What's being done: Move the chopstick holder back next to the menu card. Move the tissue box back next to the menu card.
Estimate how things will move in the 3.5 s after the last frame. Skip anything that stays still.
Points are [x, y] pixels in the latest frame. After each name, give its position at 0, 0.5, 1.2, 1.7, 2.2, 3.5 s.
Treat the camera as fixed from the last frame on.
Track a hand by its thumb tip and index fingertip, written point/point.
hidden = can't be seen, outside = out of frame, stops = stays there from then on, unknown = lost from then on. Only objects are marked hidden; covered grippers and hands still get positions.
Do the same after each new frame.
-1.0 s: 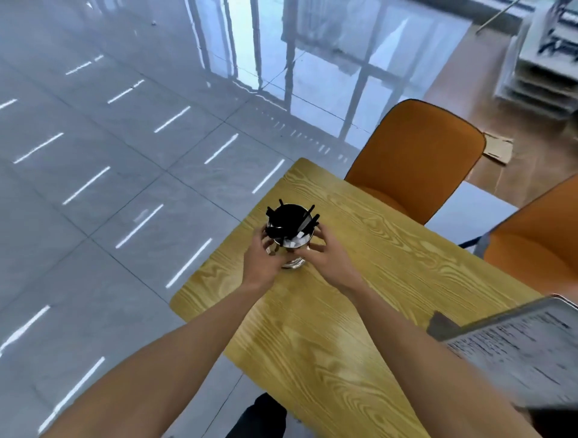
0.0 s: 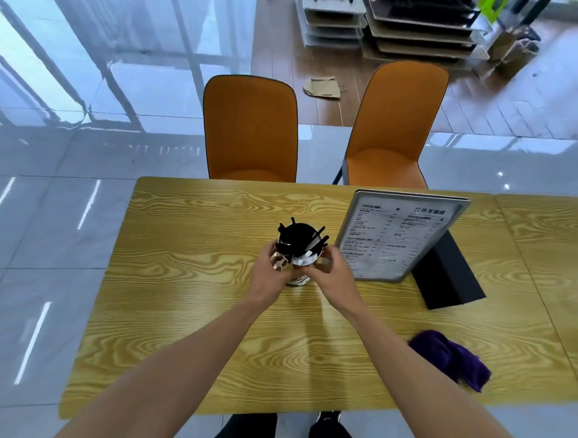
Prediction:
black tissue box: [447, 273] [447, 273] [447, 273] [447, 273] [440, 262] [455, 270]
left hand: [305, 269]/[286, 242] [310, 266]/[289, 237] [332, 304]/[314, 299] [443, 282]/[421, 272] [451, 276]/[432, 260] [431, 280]/[417, 275]
right hand: [301, 267]/[315, 247] [308, 263]/[322, 248] [357, 284]/[356, 288] [462, 275]/[471, 267] [463, 282]/[455, 277] [481, 285]/[492, 262]

